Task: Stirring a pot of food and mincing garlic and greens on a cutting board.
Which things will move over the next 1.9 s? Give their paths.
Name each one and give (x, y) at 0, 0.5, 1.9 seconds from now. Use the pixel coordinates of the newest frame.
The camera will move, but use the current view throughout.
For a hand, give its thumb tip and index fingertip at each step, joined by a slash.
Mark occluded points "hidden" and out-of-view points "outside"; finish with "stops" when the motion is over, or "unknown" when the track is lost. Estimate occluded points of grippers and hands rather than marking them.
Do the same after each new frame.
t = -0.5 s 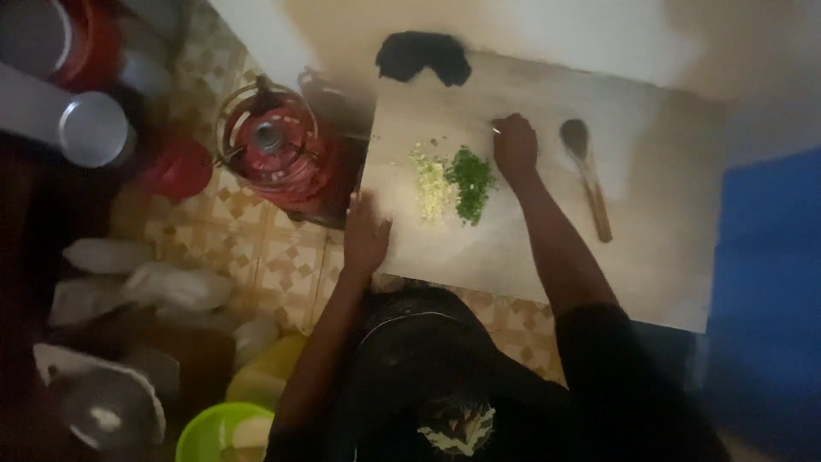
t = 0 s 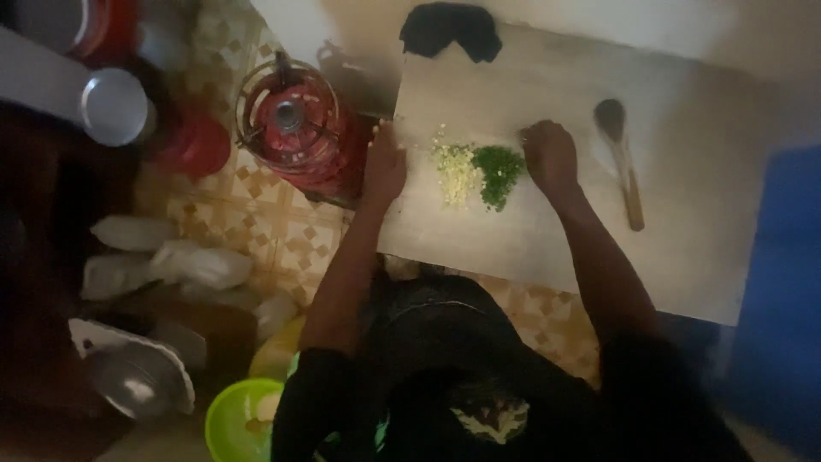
small kitchen knife: (517, 135) (502, 174) (562, 215)
pile of minced garlic: (457, 173) (464, 178) (468, 190)
left hand: (403, 149)/(388, 124) (451, 153)/(453, 132) (366, 209)/(315, 182)
right hand: (525, 141)/(526, 139) (507, 195)/(514, 192) (587, 169)/(608, 144)

